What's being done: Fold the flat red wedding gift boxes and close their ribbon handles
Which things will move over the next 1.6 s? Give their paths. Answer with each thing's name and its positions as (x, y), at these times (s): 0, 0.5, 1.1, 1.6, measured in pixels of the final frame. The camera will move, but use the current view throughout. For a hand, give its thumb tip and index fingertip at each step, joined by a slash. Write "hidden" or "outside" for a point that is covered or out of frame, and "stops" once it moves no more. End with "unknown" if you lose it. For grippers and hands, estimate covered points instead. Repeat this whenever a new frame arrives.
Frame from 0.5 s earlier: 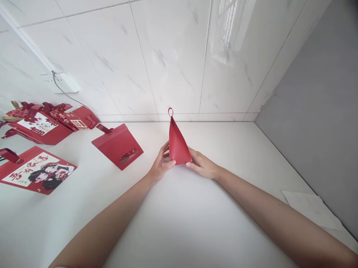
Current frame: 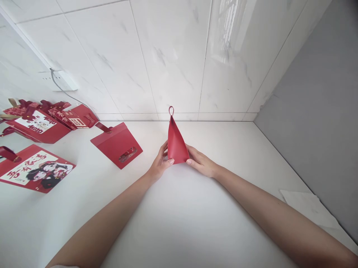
right hand: (186, 161)/(181, 143) (193, 150)/(187, 138) (190, 147)/(187, 147) (190, 148)/(190, 148)

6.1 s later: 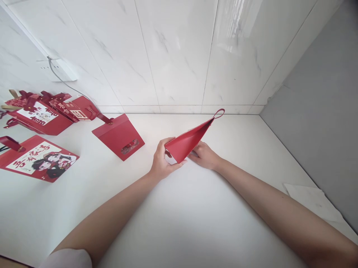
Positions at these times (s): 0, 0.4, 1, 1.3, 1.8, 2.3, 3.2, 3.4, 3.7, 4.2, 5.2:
red gift box with white wedding-couple label, window and ribbon loop: (186, 143) (187, 144) (182, 128) (175, 139) (179, 135) (180, 135) (190, 135) (182, 141) (180, 133) (181, 128) (176, 129)
left hand: (185, 162)/(174, 139) (186, 163)/(175, 139) (173, 147)/(174, 144) (179, 161)/(181, 146) (167, 140)/(173, 145) (179, 158)/(180, 154) (185, 163)/(180, 172) (186, 163)/(180, 172) (186, 162)/(186, 155) (177, 153)/(176, 138) (169, 144)/(170, 138)

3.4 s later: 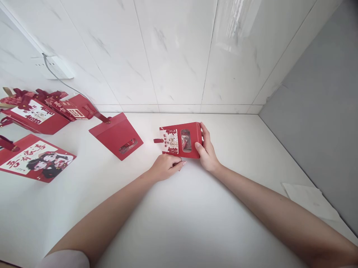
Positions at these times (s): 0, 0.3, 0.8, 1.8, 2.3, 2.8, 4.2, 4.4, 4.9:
red gift box with white wedding-couple label, window and ribbon loop: (181, 140) (179, 132) (180, 127) (175, 128) (178, 129) (182, 142) (190, 142) (189, 142) (176, 146)
left hand: (185, 163)/(179, 172) (185, 162)/(185, 155) (176, 152)/(175, 137) (168, 143)/(169, 137) (170, 143)/(164, 131) (175, 151)/(180, 136) (185, 165)/(178, 135) (185, 164)/(177, 135) (165, 153)/(174, 136)
right hand: (196, 142)/(203, 123) (194, 140)/(206, 121) (181, 156)/(176, 148) (186, 147)/(187, 141) (185, 151)/(195, 131) (189, 148)/(190, 129) (203, 139)/(203, 126) (202, 139)/(202, 127) (186, 161)/(190, 130)

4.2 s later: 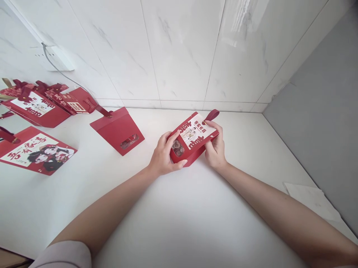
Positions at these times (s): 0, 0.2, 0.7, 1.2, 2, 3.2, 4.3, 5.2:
red gift box with white wedding-couple label, window and ribbon loop: (192, 138) (191, 139) (178, 142) (174, 133) (179, 138) (181, 131) (187, 135) (181, 146)
left hand: (187, 162)/(180, 132) (186, 161)/(179, 132) (167, 149)/(176, 133) (160, 136)/(173, 135) (165, 134)/(164, 129) (161, 132)/(172, 132) (179, 147)/(177, 135) (175, 146)/(177, 139)
right hand: (205, 136)/(206, 123) (205, 136)/(205, 124) (188, 158)/(193, 127) (184, 159)/(184, 129) (190, 145)/(187, 134) (188, 157)/(175, 152) (205, 132)/(195, 131) (194, 145)/(192, 129)

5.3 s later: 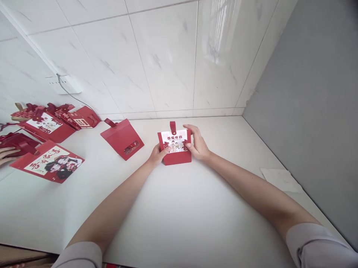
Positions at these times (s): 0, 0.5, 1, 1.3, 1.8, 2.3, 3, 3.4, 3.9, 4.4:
red gift box with white wedding-couple label, window and ribbon loop: (175, 147) (175, 148) (176, 149) (182, 155) (179, 156) (181, 153) stops
left hand: (171, 147)/(173, 142) (170, 146)/(172, 142) (171, 147)/(173, 142) (177, 153)/(180, 147) (168, 145)/(179, 144) (179, 147)/(174, 151) (179, 136)/(179, 137) (179, 136)/(179, 139) (179, 137)/(179, 138) (173, 137)/(173, 142)
right hand: (187, 145)/(185, 126) (186, 131)/(172, 133) (188, 133)/(187, 133) (183, 130)/(179, 132) (183, 133)/(173, 122) (185, 135)/(183, 137) (186, 137)/(188, 140) (185, 140)/(193, 141) (186, 135)/(195, 142) (184, 143)/(193, 145)

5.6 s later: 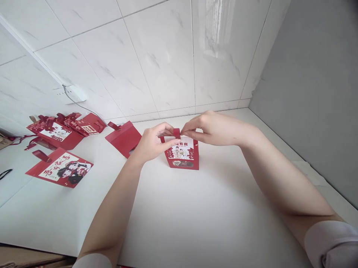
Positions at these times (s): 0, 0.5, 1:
left hand: (179, 140)/(177, 135) (185, 143)/(184, 139) (185, 145)/(184, 141)
right hand: (189, 134)/(191, 141) (193, 134)/(185, 140) (195, 133)/(177, 132)

